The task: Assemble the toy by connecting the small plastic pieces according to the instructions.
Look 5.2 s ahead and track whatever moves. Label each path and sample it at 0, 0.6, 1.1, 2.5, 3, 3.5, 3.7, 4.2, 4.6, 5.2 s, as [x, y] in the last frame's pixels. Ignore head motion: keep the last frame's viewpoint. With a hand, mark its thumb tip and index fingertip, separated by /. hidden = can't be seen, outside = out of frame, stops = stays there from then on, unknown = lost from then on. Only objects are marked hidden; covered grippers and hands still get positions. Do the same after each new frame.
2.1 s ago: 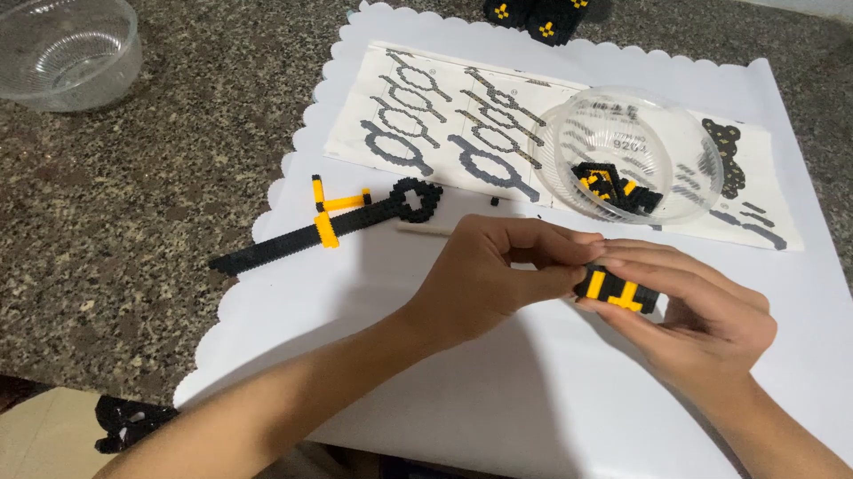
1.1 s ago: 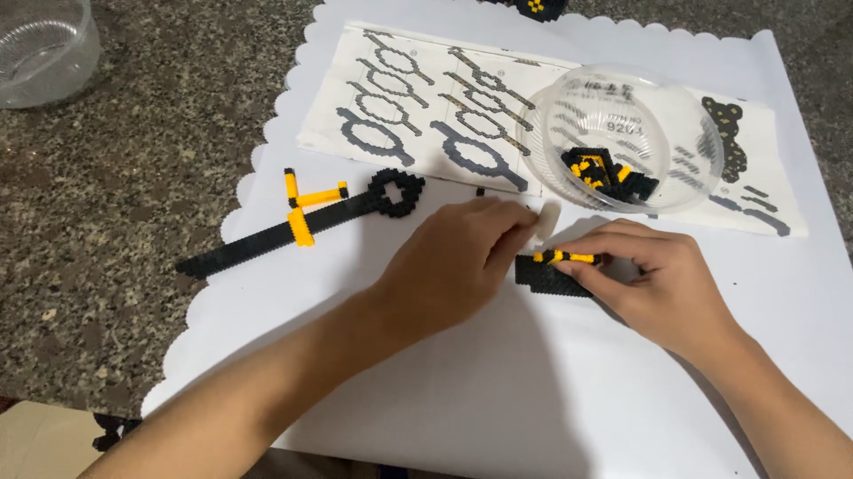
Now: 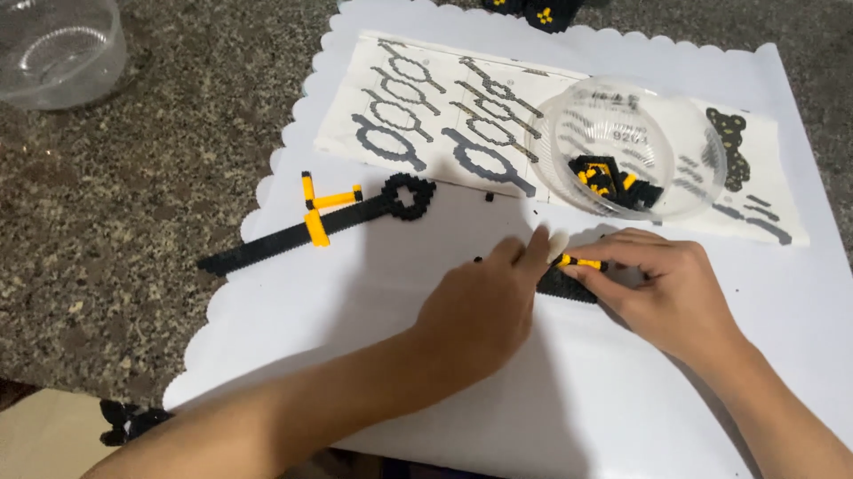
black and yellow striped block assembly: [570, 279] [570, 278] [568, 283] [564, 282] [564, 267] [592, 260] [600, 266] [600, 258] [605, 258] [628, 276]
small white plastic hammer: [552, 253] [551, 260] [539, 253] [520, 225] [446, 235] stops
left hand: [522, 291]/[543, 231] [524, 284]/[551, 229] [519, 290]/[538, 236] [498, 250]/[528, 220] [545, 270]/[554, 255] [559, 252]/[575, 234] [593, 280]/[591, 243] [570, 252]/[567, 278] [568, 259]/[576, 265] [608, 283]/[621, 252]
right hand: [580, 272]/[568, 255] [577, 275]/[567, 259] [576, 280]/[565, 260] [578, 275]/[564, 258] [586, 275]/[581, 259] [574, 287]/[592, 237] [584, 279]/[607, 243] [593, 273]/[615, 252] [591, 272]/[608, 246] [611, 293]/[639, 258]

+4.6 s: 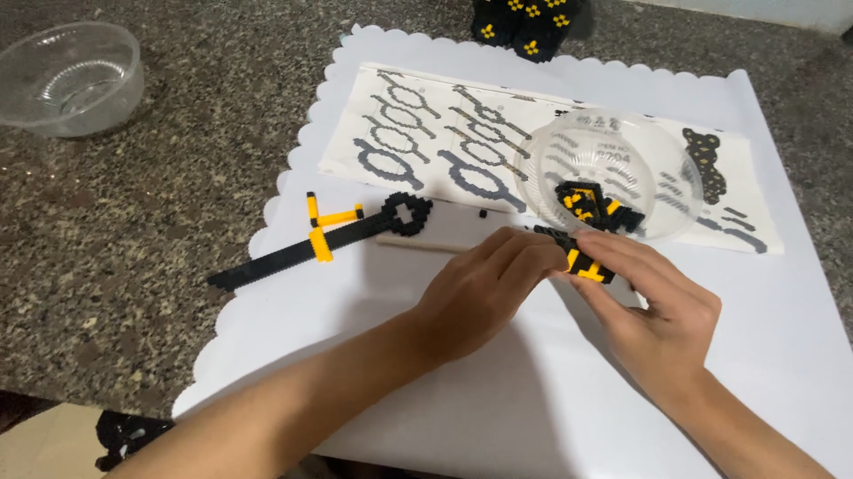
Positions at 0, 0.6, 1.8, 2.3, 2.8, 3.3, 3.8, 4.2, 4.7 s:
black and yellow striped block assembly: [581, 259] [601, 274] [603, 305] [604, 298] [603, 301] [600, 284] [588, 285] [586, 285] [581, 284]
left hand: [548, 260]/[554, 266] [579, 277]/[588, 249] [589, 294]/[605, 277] [578, 293]/[593, 267] [581, 294]/[591, 268] [565, 261]/[604, 229] [579, 284]/[595, 255] [582, 289]/[596, 254] [580, 289]/[596, 230]
right hand: [570, 273]/[585, 248] [591, 293]/[613, 260] [588, 320]/[624, 288] [581, 312]/[617, 285] [585, 315]/[618, 284] [635, 303]/[626, 236] [618, 293]/[578, 259] [614, 292]/[581, 257] [605, 287]/[576, 250]

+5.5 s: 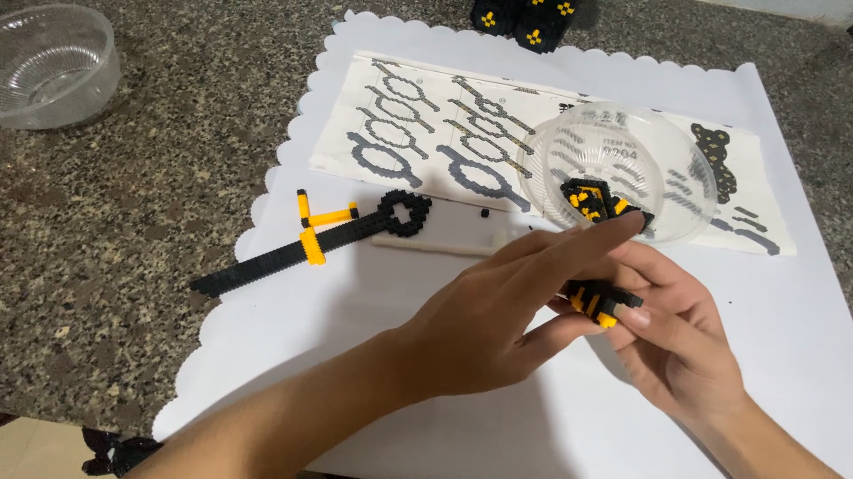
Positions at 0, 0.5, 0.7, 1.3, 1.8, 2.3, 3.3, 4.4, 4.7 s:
black and yellow striped block assembly: [597, 301] [545, 284] [552, 289] [557, 305] [556, 305] [557, 304] [576, 287] [590, 290] [590, 290]
left hand: [583, 310]/[627, 229] [549, 274]/[541, 238] [532, 277]/[538, 264] [539, 283]/[539, 290] [515, 284]/[516, 304] [529, 284]/[535, 288] [545, 270]/[548, 278] [550, 269]/[569, 249] [548, 253]/[545, 261]
right hand: [629, 312]/[596, 243] [564, 289]/[542, 263] [571, 279]/[544, 279] [568, 297]/[548, 288] [569, 298]/[553, 291] [569, 300]/[546, 287] [591, 271]/[578, 256] [598, 274]/[592, 260] [597, 277]/[590, 261]

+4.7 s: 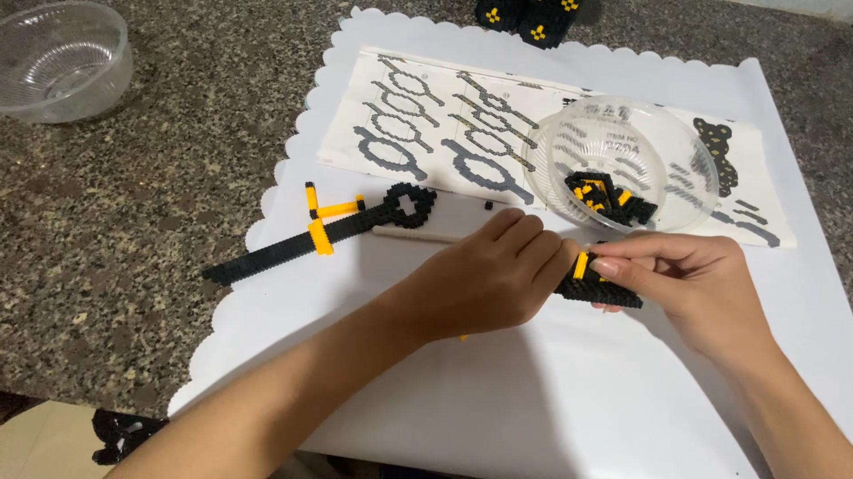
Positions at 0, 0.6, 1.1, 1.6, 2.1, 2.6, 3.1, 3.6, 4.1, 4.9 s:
black and yellow striped block assembly: [594, 281] [600, 287] [602, 301] [591, 281] [600, 273] [613, 241] [613, 269] [618, 267] [611, 302] [583, 252]
left hand: [553, 244]/[550, 252] [561, 255]/[562, 259] [560, 273]/[554, 276] [526, 237]/[531, 231] [573, 302]/[599, 235] [518, 246]/[533, 221] [596, 310]/[611, 238] [593, 292]/[602, 268] [594, 289]/[612, 259] [589, 285]/[565, 260]
right hand: [601, 269]/[594, 253] [607, 275]/[596, 256] [587, 285]/[572, 279] [593, 271]/[584, 258] [621, 293]/[629, 251] [635, 237]/[635, 210] [643, 262]/[656, 209] [631, 269]/[614, 218] [621, 285]/[592, 241] [609, 275]/[590, 230]

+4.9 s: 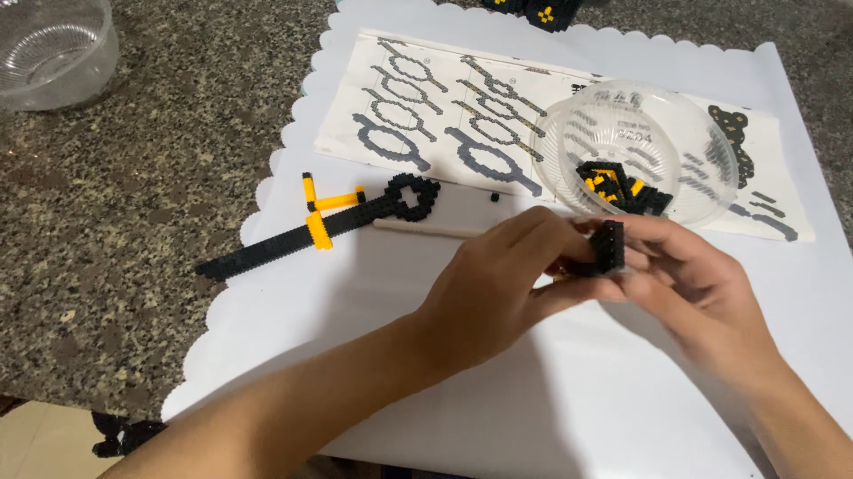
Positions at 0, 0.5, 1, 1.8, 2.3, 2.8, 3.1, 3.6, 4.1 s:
black and yellow striped block assembly: [597, 251] [584, 273] [591, 271] [596, 268] [600, 278] stops
small white plastic hammer: [440, 229] [478, 231] [502, 232] [579, 270] [591, 275] [611, 248] [607, 259] [610, 271] [638, 248]
left hand: [606, 288]/[580, 262] [510, 255]/[519, 225] [465, 230]/[486, 232] [579, 299]/[569, 294] [585, 309]/[577, 274] [595, 289]/[596, 253] [594, 297]/[587, 257] [593, 300]/[586, 272] [612, 293]/[606, 240]
right hand: [624, 276]/[602, 226] [574, 303]/[569, 261] [578, 299]/[578, 263] [574, 297]/[585, 267] [571, 300]/[579, 262] stops

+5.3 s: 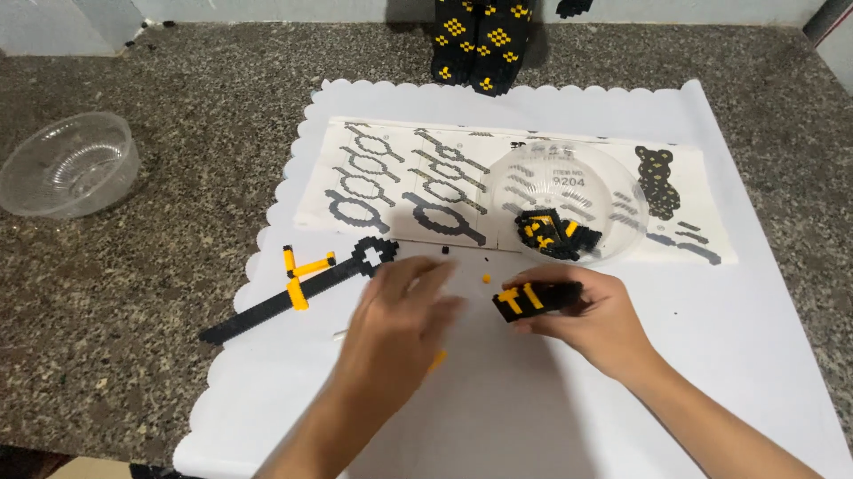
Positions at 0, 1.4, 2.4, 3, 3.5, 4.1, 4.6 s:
black and yellow striped block assembly: [536, 299] [586, 318] [576, 334] [585, 322] [588, 321] [588, 315] [585, 304]
left hand: [455, 304]/[450, 264] [523, 311]/[542, 285] [534, 309]/[559, 282] [551, 299]/[554, 274] [551, 296]/[548, 282] [552, 308]/[546, 274] [544, 308]/[548, 272]
right hand: [516, 328]/[516, 287] [560, 349]/[595, 298] [546, 341]/[567, 300] [551, 330]/[583, 290] [553, 327]/[585, 287] [556, 321]/[590, 283] [582, 290]/[589, 275]

